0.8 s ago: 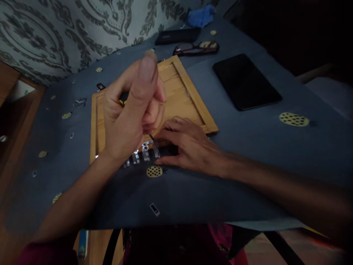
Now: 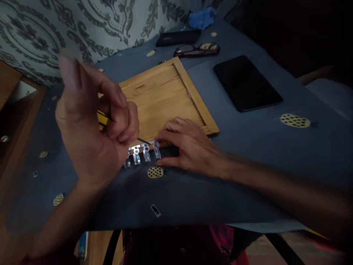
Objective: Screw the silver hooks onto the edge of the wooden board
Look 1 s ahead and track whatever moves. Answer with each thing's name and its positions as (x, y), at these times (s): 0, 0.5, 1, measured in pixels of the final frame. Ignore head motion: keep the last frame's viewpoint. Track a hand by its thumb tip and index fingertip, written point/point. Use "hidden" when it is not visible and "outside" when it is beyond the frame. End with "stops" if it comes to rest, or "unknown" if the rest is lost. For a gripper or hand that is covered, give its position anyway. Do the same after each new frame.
yellow and black screwdriver: (110, 123) (125, 119) (132, 118)
left hand: (69, 62)/(123, 106) (87, 44)/(141, 105) (117, 52)/(146, 112)

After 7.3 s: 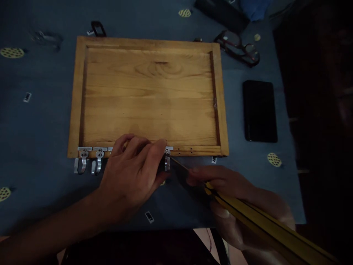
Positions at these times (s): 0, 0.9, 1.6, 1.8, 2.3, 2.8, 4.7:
yellow and black screwdriver: (232, 205) (232, 191) (209, 167) (213, 164) (234, 198) hidden hidden
right hand: (204, 202)/(206, 186) (202, 187)/(198, 178) (180, 175)/(188, 172) (194, 182)/(198, 174) (165, 182)/(168, 152) (164, 176)/(167, 151) (169, 178)/(170, 150)

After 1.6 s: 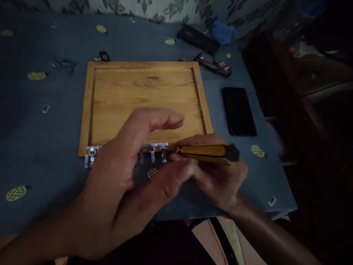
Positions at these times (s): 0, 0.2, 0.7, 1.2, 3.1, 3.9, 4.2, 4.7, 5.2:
yellow and black screwdriver: (196, 152) (194, 144) (196, 152) hidden hidden hidden hidden hidden (141, 98)
left hand: (186, 160)/(184, 127) (247, 165)/(248, 152) (227, 151)/(263, 160) unknown
right hand: (171, 155)/(177, 152) (180, 155)/(184, 152) (163, 170)/(164, 146) (162, 166)/(163, 146) (166, 167)/(166, 144) (161, 164)/(161, 146) (160, 163)/(161, 145) (169, 162)/(167, 136) (175, 158)/(169, 145)

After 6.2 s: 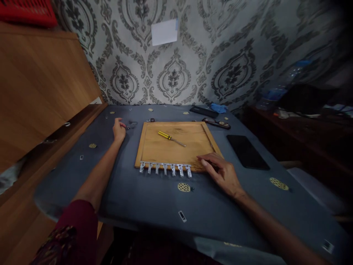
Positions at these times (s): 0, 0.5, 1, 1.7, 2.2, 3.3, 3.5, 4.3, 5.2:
silver metal hook: (131, 127) (131, 127) (131, 127) (132, 131) (139, 129) (202, 157) (205, 154) (203, 170) (202, 169)
right hand: (201, 160)/(197, 160) (201, 160)/(196, 161) (201, 160)/(196, 160) (200, 160)/(196, 162) (199, 160)/(196, 162) (203, 155)/(203, 157) (205, 158)/(205, 161) (202, 176)/(203, 181) (200, 175)/(201, 182)

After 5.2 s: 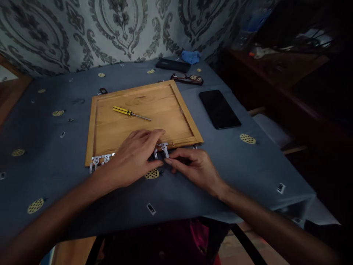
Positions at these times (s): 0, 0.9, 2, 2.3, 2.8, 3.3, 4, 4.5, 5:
right hand: (165, 159)/(167, 165) (166, 155)/(170, 166) (172, 151)/(166, 147) (172, 152)/(166, 149) (171, 154)/(167, 152) (170, 154)/(167, 152) (171, 155)/(167, 152) (170, 155)/(166, 152) (173, 153)/(167, 150)

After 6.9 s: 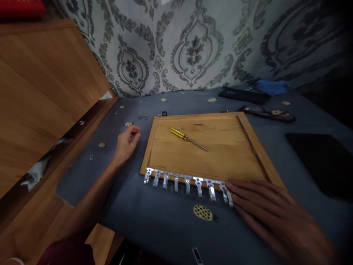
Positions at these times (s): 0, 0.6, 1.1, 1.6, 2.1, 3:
left hand: (143, 134)/(141, 129) (135, 131)/(132, 127) (135, 131)/(131, 127) (131, 129)/(130, 129) (168, 142)/(164, 141) (233, 181)/(222, 183)
right hand: (238, 207)/(222, 194) (241, 205)/(222, 190) (238, 204)/(226, 197) (238, 205)/(228, 198) (240, 204)/(228, 196) (246, 204)/(229, 196)

